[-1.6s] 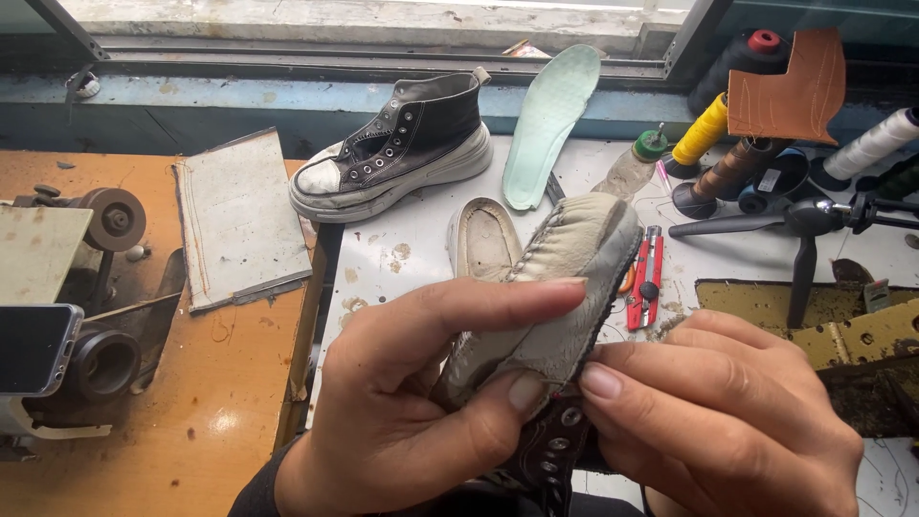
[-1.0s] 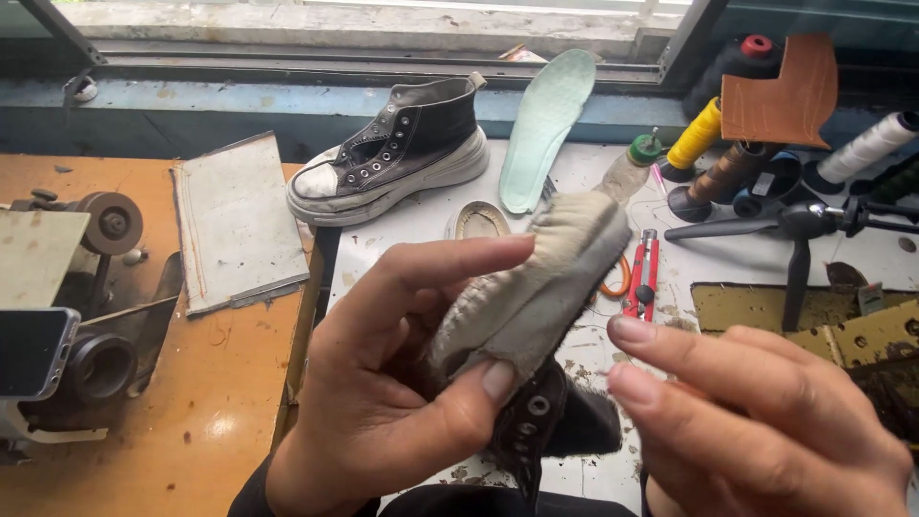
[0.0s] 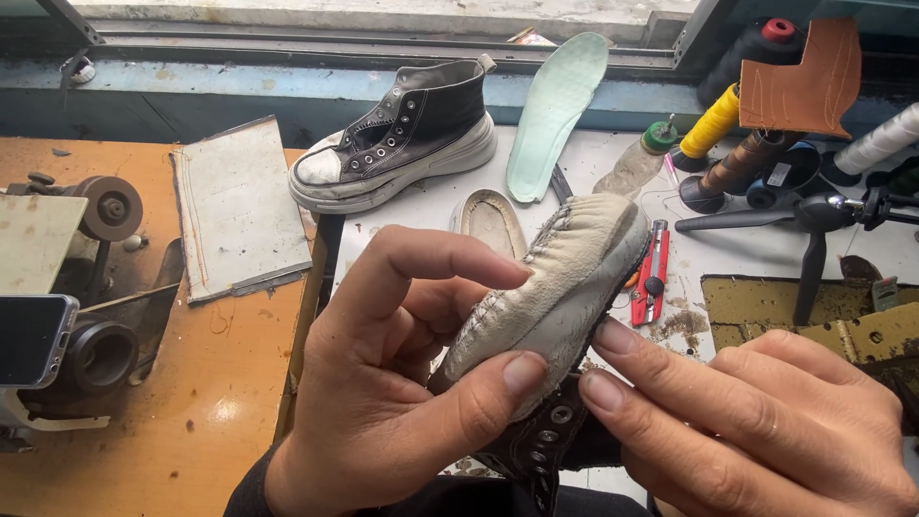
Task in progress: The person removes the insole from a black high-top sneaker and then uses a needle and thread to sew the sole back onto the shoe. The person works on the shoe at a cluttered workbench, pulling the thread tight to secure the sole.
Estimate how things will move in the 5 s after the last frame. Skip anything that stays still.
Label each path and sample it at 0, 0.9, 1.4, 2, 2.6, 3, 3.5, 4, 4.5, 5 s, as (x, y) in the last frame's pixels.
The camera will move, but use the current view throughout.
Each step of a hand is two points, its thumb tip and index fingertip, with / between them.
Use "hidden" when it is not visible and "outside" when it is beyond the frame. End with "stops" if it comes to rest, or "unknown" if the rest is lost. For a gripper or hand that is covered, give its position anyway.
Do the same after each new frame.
black high-top sneaker upper without sole: (546, 323) (550, 332) (554, 328) (555, 322) (528, 324) (566, 327) (584, 331) (581, 330) (575, 304) (587, 315)
needle tool with orange handle: hidden hidden hidden hidden (573, 353) (592, 370) hidden hidden hidden hidden
left hand: (530, 367)/(510, 284) (537, 369)/(483, 337) (539, 372)/(484, 338) (524, 348)/(463, 329) (513, 331)/(464, 305) (535, 347)/(502, 302) (560, 381)/(548, 307) (557, 384)/(544, 298) (568, 389)/(539, 324) (582, 407)/(566, 363)
right hand: (627, 414)/(594, 380) (643, 411)/(598, 377) (640, 406)/(595, 377) (621, 388)/(601, 371) (596, 368)/(599, 354) (613, 379)/(625, 356) (672, 421)/(684, 387) (664, 417)/(643, 385) (660, 425)/(627, 376) (667, 441)/(631, 389)

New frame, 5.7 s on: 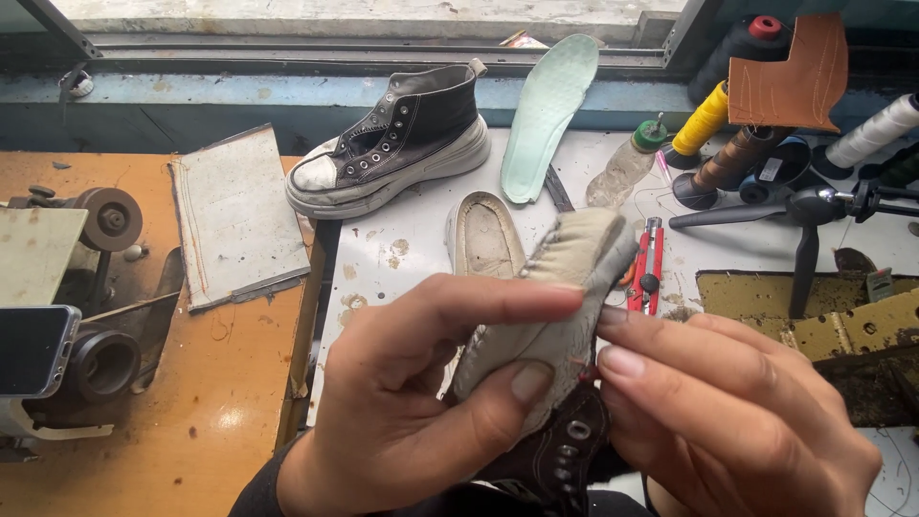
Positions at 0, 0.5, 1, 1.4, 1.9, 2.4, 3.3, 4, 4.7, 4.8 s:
black high-top sneaker upper without sole: (553, 348) (581, 335) (561, 319) (550, 320) (544, 327) (542, 335) (566, 334) (572, 317) (563, 315) (561, 313)
needle tool with orange handle: (590, 376) (588, 371) (586, 366) (584, 363) hidden hidden (594, 371) (635, 375) (605, 363) (604, 358)
left hand: (535, 371)/(555, 297) (551, 363)/(589, 300) (536, 341)/(501, 308) (537, 346)/(484, 329) (540, 351)/(495, 338) (523, 341)/(483, 328) (562, 392)/(543, 317) (549, 362)/(523, 274) (548, 348)/(500, 288) (546, 346)/(495, 293)
right hand: (604, 383)/(619, 369) (734, 378)/(764, 344) (628, 405)/(612, 366) (632, 408)/(605, 365) (621, 382)/(592, 366) (612, 403)/(592, 364) (609, 380)/(624, 367) (658, 394)/(664, 370) (647, 397)/(626, 359) (648, 396)/(624, 356)

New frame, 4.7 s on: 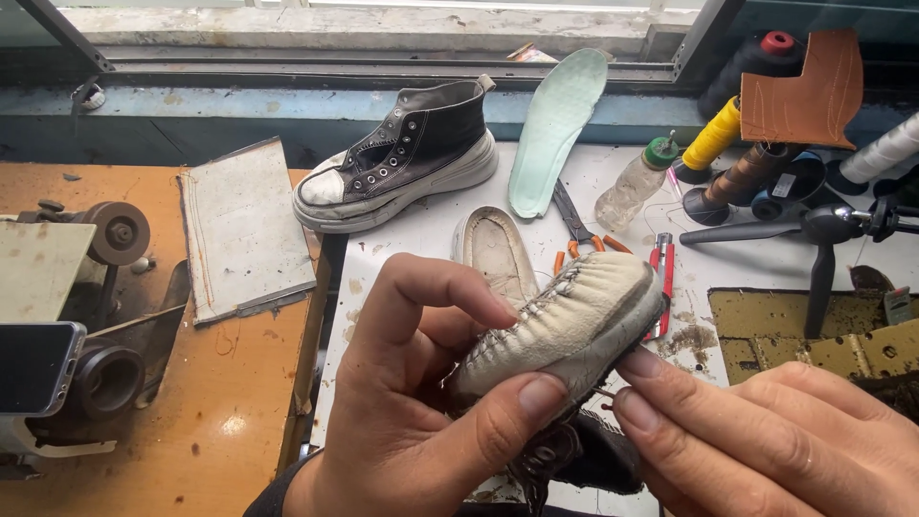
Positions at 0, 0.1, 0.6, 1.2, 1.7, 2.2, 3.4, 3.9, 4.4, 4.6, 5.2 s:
black high-top sneaker upper without sole: (563, 356) (561, 354) (559, 355) (538, 355) (548, 361) (548, 369) (558, 361) (556, 363) (557, 365) (559, 363) (546, 372)
needle tool with orange handle: (607, 399) (606, 395) (596, 385) (582, 373) (588, 386) (593, 392) (606, 394) (600, 396) (600, 392) (599, 389) (595, 375)
left hand: (547, 391)/(498, 326) (545, 389)/(493, 331) (556, 395)/(509, 355) (517, 370)/(529, 314) (535, 376)/(548, 324) (544, 388)/(563, 339) (538, 388)/(524, 316) (543, 391)/(515, 326) (544, 394)/(522, 338) (551, 394)/(528, 347) (527, 389)/(550, 326)
right hand: (651, 435)/(629, 398) (652, 435)/(627, 395) (650, 426)/(614, 395) (587, 400)/(599, 382) (617, 421)/(607, 392) (624, 425)/(611, 396) (640, 422)/(630, 395) (641, 426)/(625, 400) (645, 428)/(619, 397) (643, 424)/(619, 393) (595, 400)/(618, 393)

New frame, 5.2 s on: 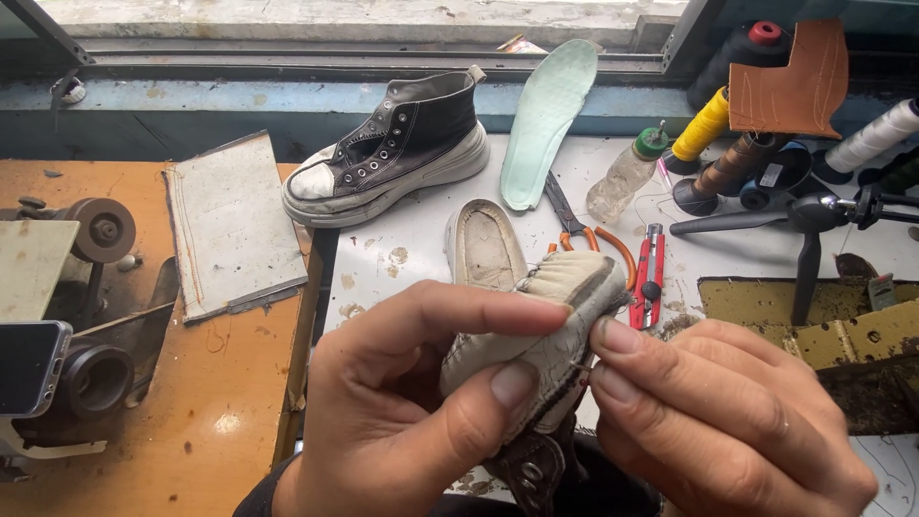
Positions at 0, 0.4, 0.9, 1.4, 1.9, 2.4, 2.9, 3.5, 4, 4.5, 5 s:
black high-top sneaker upper without sole: (543, 359) (539, 357) (527, 353) (559, 361) (533, 351) (537, 361) (547, 366) (546, 369) (533, 367) (515, 367) (524, 365)
needle tool with orange handle: (590, 362) (587, 351) (583, 338) (740, 323) hidden hidden hidden hidden hidden (571, 371) (585, 377)
left hand: (524, 377)/(546, 314) (544, 376)/(571, 325) (532, 359)/(549, 297) (569, 376)/(589, 331) (530, 378)/(485, 285) (542, 395)/(476, 346) (554, 411)/(494, 366) (559, 401)/(512, 363) (532, 390)/(497, 338) (517, 371)/(503, 320) (544, 375)/(531, 325)
right hand: (591, 387)/(614, 379) (619, 397)/(600, 380) (595, 365)/(611, 348) (730, 342)/(752, 330) (613, 402)/(601, 383) (621, 436)/(608, 398) (640, 434)/(614, 394) (650, 423)/(607, 391) (577, 402)/(596, 391) (567, 389)/(586, 379) (608, 416)/(598, 382)

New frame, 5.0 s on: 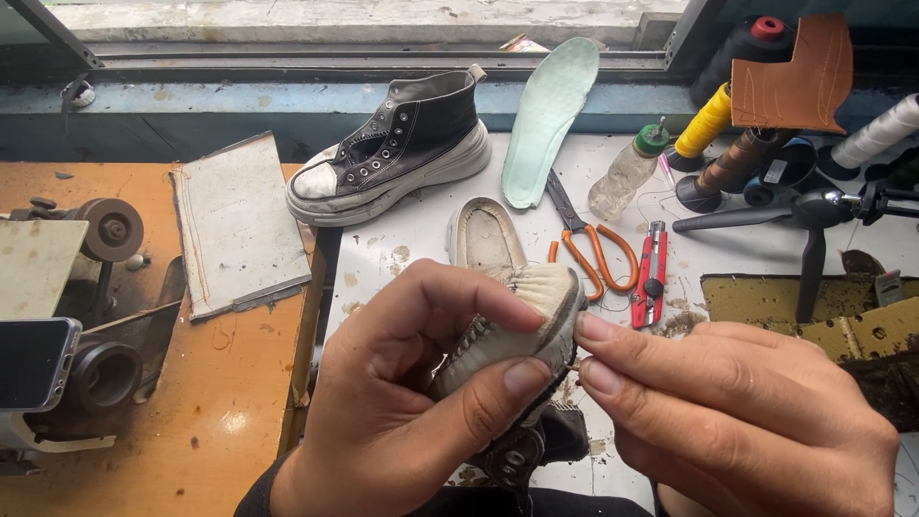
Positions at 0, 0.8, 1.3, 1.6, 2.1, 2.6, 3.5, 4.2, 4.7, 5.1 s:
black high-top sneaker upper without sole: (514, 359) (521, 368) (525, 359) (556, 349) (526, 348) (532, 363) (522, 366) (531, 373) (531, 376) (541, 373)
needle tool with orange handle: (576, 372) (578, 369) (579, 367) (774, 368) (583, 379) hidden hidden hidden (592, 389) (609, 380)
left hand: (534, 369)/(522, 320) (550, 393)/(533, 342) (547, 382)/(532, 323) (567, 377)/(562, 313) (521, 367)/(497, 280) (546, 394)/(491, 339) (507, 378)/(490, 340) (532, 390)/(533, 343) (548, 407)/(544, 362) (582, 424)/(571, 382)
right hand: (599, 410)/(588, 377) (607, 428)/(590, 393) (587, 377)/(620, 381) (764, 387)/(728, 310) (612, 411)/(599, 382) (636, 433)/(606, 389) (567, 402)/(594, 393) (667, 387)/(672, 358) (614, 429)/(605, 396) (638, 402)/(661, 394)

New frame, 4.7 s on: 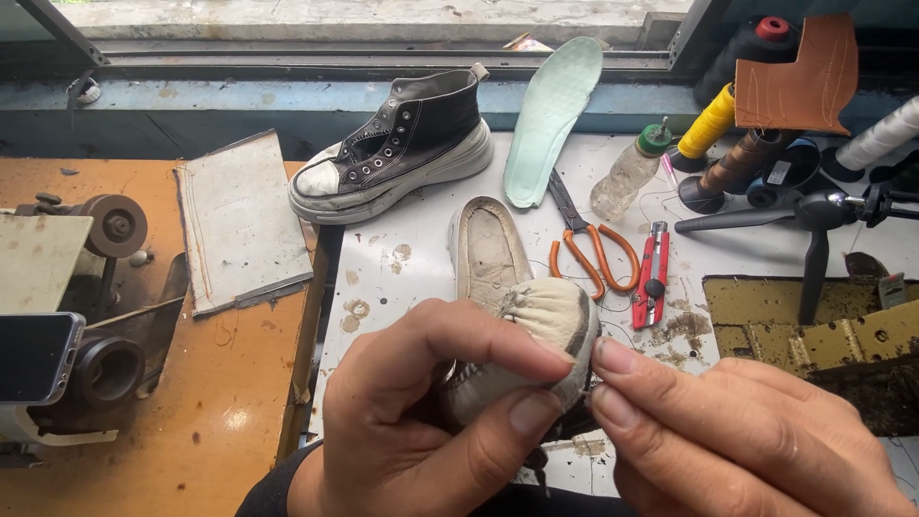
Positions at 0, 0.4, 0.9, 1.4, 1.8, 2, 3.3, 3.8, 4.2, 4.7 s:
black high-top sneaker upper without sole: (528, 373) (538, 370) (566, 327) (532, 298) (546, 308) (556, 338) (572, 294) (517, 296) (500, 290) (496, 308)
needle tool with orange handle: (590, 388) (607, 379) (627, 368) (647, 357) (670, 330) (677, 333) (754, 296) (629, 371) (550, 418) (540, 423)
left hand: (544, 404)/(542, 360) (579, 421)/(568, 380) (536, 369)/(533, 229) (496, 322)/(483, 169) (508, 325)/(465, 170) (510, 316)/(491, 204) (549, 351)/(533, 338) (508, 415)/(520, 298) (507, 415)/(509, 232) (502, 395)/(515, 229)
right hand: (612, 428)/(603, 394) (637, 401)/(660, 393) (638, 385)/(689, 319) (555, 378)/(608, 283) (586, 348)/(616, 261) (600, 357)/(626, 281) (695, 287)/(763, 202) (599, 418)/(577, 397) (593, 446)/(565, 407) (572, 431)/(545, 412)

